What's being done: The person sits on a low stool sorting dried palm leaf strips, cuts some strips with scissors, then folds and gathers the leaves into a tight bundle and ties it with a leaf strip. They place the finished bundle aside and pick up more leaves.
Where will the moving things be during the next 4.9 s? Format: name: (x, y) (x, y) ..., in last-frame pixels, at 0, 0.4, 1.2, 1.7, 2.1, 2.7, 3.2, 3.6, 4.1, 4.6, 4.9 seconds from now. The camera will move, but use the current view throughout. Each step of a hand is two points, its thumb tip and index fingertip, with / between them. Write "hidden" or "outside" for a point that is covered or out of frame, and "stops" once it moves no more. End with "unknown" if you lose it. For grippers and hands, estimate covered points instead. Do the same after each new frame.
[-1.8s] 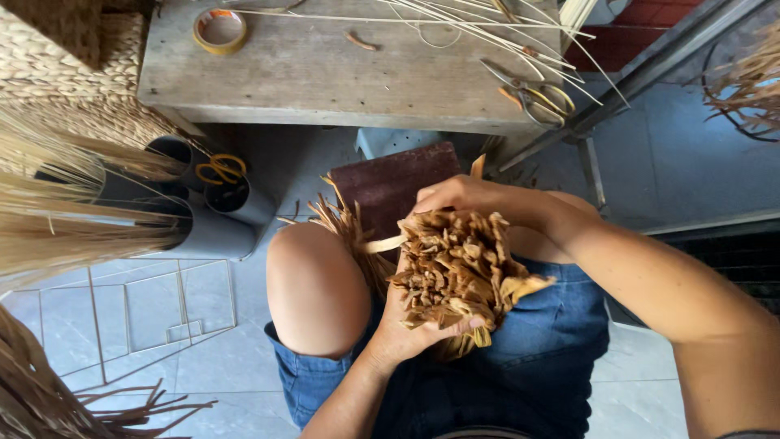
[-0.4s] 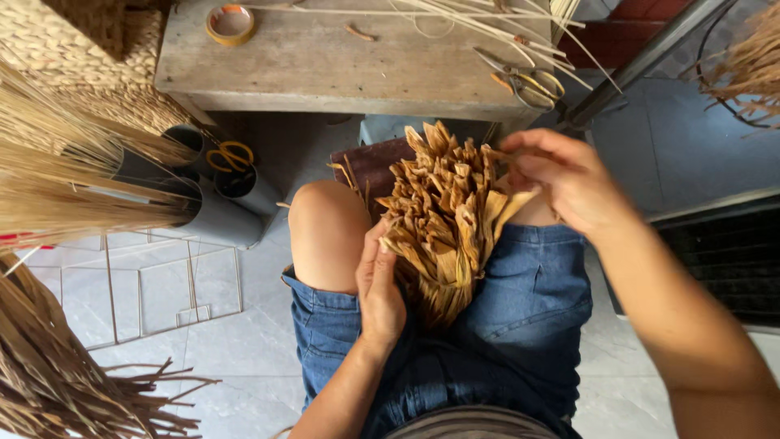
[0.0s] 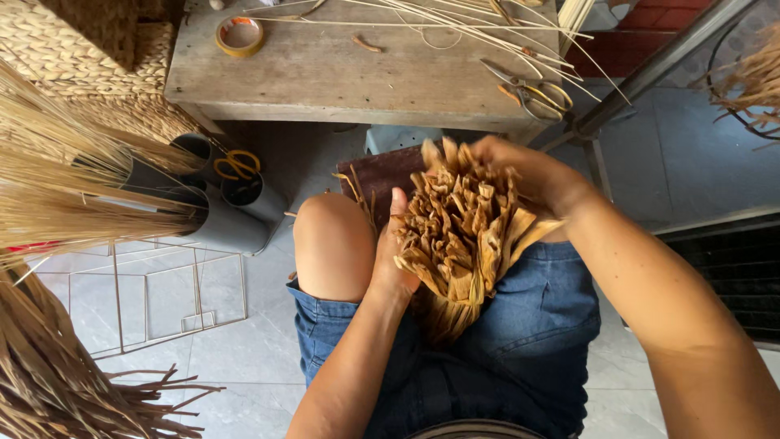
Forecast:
bundle of dried palm leaves: (461, 232) (467, 232) (463, 251) (462, 236) (456, 219) (457, 215) (473, 243) (481, 255) (492, 298) (474, 239) (479, 202)
dried leaf strip with wide end: (423, 184) (354, 193) (543, 355) (470, 335) (467, 316) (471, 326) (532, 270) (583, 263) (560, 342) (621, 268) (674, 232)
left hand: (395, 195)/(433, 188) (379, 202)/(401, 198) (426, 326)/(422, 315) (452, 305)/(453, 298) (449, 274)/(454, 263) (425, 279)/(437, 271) (418, 314)/(436, 309) (407, 335)/(435, 356) (402, 352)/(416, 388) (298, 269)/(308, 259) (386, 262)/(360, 189)
right hand: (475, 154)/(464, 160) (491, 158)/(475, 156) (577, 299)/(561, 288) (488, 292)/(493, 276) (468, 291)/(467, 271) (458, 310)/(440, 311) (587, 238)/(570, 281) (608, 270)/(587, 320) (595, 353)/(629, 388) (711, 216)/(674, 239) (779, 234)/(731, 235)

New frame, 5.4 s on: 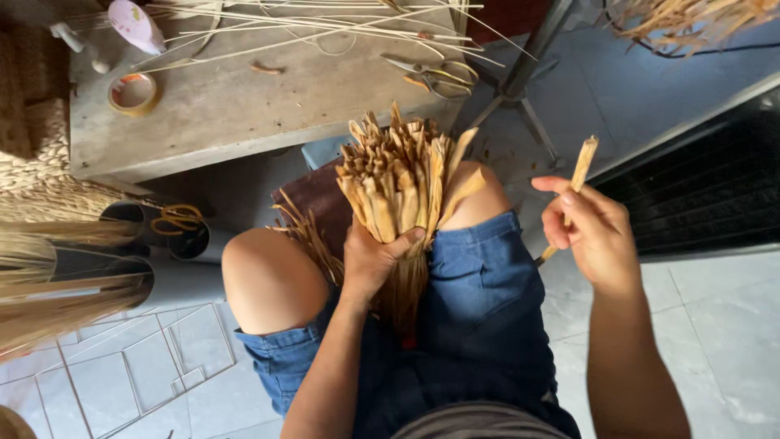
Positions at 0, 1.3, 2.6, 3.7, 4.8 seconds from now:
bundle of dried palm leaves: (399, 201) (383, 316) (393, 319) (392, 308) (396, 306)
dried leaf strip with wide end: (567, 210) (489, 236) (412, 208) (398, 144) (394, 40)
long dried leaf strip: hidden (412, 213) (363, 218) (335, 191) (321, 145)
left hand: (418, 235)/(380, 201) (379, 365)/(358, 296) (389, 365)/(373, 279) (378, 355)/(371, 275) (390, 341)/(383, 277)
right hand: (572, 195)/(547, 187) (471, 224)/(431, 200) (366, 231)/(359, 227) (326, 179)/(314, 180) (298, 58)/(296, 76)

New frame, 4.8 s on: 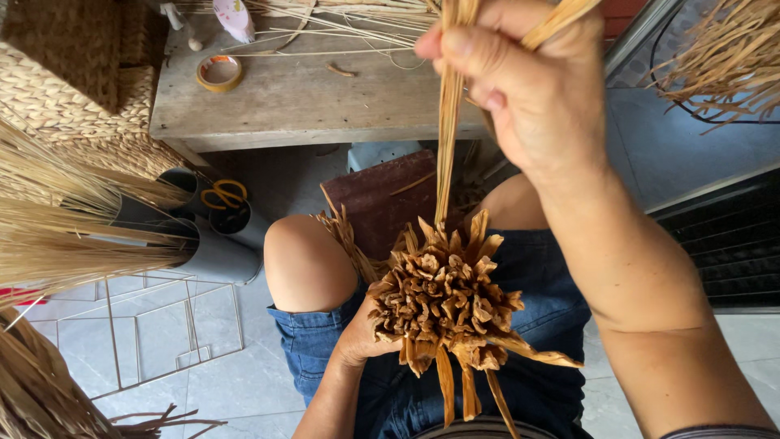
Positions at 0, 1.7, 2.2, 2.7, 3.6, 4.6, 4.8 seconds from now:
bundle of dried palm leaves: (441, 299) (443, 291) (452, 293) (423, 285) (376, 285) (408, 290) (418, 291)
dried leaf strip with wide end: (542, 34) (513, 173) hidden hidden hidden hidden hidden
long dried leaf strip: (448, 116) (456, 140) hidden hidden (586, 220) (571, 221) (567, 219)
left hand: (426, 334)/(424, 275) (422, 330)/(422, 272) (435, 332)/(434, 271) (419, 333)/(413, 287) (374, 299)/(359, 254) (404, 335)/(402, 278) (407, 339)/(411, 279)
right hand: (455, 38)/(446, 54) (457, 161)/(446, 173) unknown

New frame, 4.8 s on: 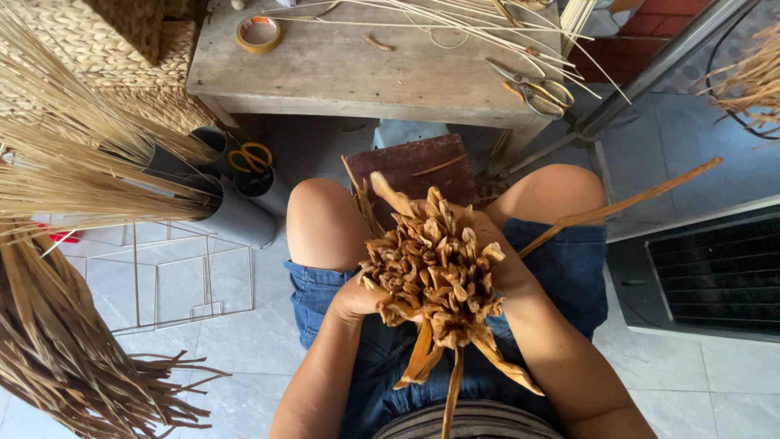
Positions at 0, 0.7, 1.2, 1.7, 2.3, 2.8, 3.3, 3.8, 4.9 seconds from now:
bundle of dried palm leaves: (433, 271) (438, 284) (437, 272) (453, 276) (446, 273) (464, 268) (472, 268) (463, 259) (457, 243)
long dried leaf strip: (597, 215) (604, 207) (607, 209) (674, 230) (559, 183) (387, 262) (387, 259) (357, 259) (475, 337)
left hand: (416, 317)/(426, 260) (395, 314)/(421, 259) (407, 318)/(425, 257) (420, 321)/(431, 254) (420, 320)/(430, 259) (438, 306)/(438, 231) (444, 311)/(436, 225) (448, 311)/(435, 237) (429, 300)/(388, 257)
right hand: (447, 229)/(424, 200) (450, 239)/(449, 220) (451, 223)/(458, 208) (776, 30)/outside (543, 129)/(540, 124) (446, 227)/(427, 219) (523, 217)/(507, 206) (530, 214)/(515, 197) (435, 325)/(459, 311)

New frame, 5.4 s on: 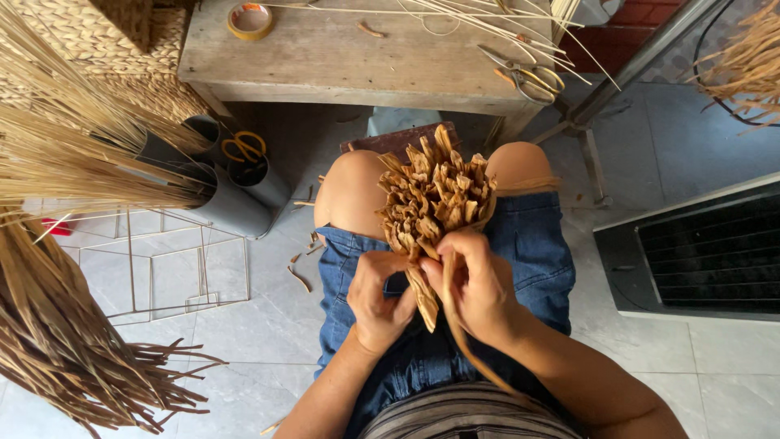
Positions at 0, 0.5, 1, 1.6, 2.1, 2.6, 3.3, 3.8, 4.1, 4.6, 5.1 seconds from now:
bundle of dried palm leaves: (439, 201) (444, 194) (445, 190) (451, 207) (443, 206) (438, 202) (466, 220) (479, 251) (482, 252) (494, 287) (491, 297)
long dried leaf strip: (450, 287) (447, 286) (428, 244) (446, 252) (440, 255) (432, 251) (425, 262) (479, 302) (473, 306) (460, 332) (454, 345)
left hand: (423, 273)/(403, 263) (424, 282)/(418, 257) (425, 256)/(423, 232) (397, 264)/(412, 255) (385, 252)/(402, 255) (375, 237)/(387, 247) (371, 242)/(397, 249) (370, 266)/(377, 322) (354, 264)/(370, 322) (398, 297)/(388, 348) (383, 315)/(364, 366)
right hand: (425, 265)/(445, 247) (436, 258)/(426, 234) (427, 275)/(433, 241) (488, 253)/(485, 241) (478, 260)/(472, 251) (459, 262)/(459, 253) (461, 326)/(464, 311) (554, 286)/(541, 311) (559, 306)/(546, 335) (563, 354)/(571, 370) (593, 357)/(592, 376)

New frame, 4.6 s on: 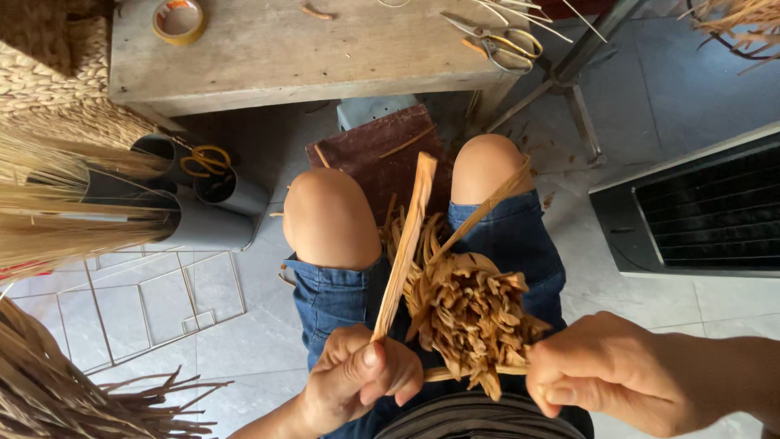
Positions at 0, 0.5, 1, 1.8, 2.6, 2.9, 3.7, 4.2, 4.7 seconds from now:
bundle of dried palm leaves: (473, 315) (471, 324) (485, 277) (489, 313) (484, 308) (487, 310) (479, 305) (483, 303) (489, 307)
long dried leaf strip: (439, 372) (435, 385) (440, 264) (514, 220) (541, 244) (543, 257) (518, 252) (531, 252) (537, 271)
left hand: (367, 341)/(366, 392) (353, 363)/(343, 412) (400, 191)/(421, 221) (507, 248)/(511, 256) (554, 264)/(549, 278) (550, 256)/(548, 270) (532, 267)/(549, 260) (535, 263)/(552, 246) (526, 260)/(521, 248)
right hand: (552, 394)/(564, 404) (587, 388)/(589, 403) (619, 301)/(606, 327) (540, 226)/(535, 230) (559, 233)/(562, 226) (561, 287)/(567, 272) (520, 270)/(505, 254) (537, 265)/(546, 252) (552, 285)/(540, 267)

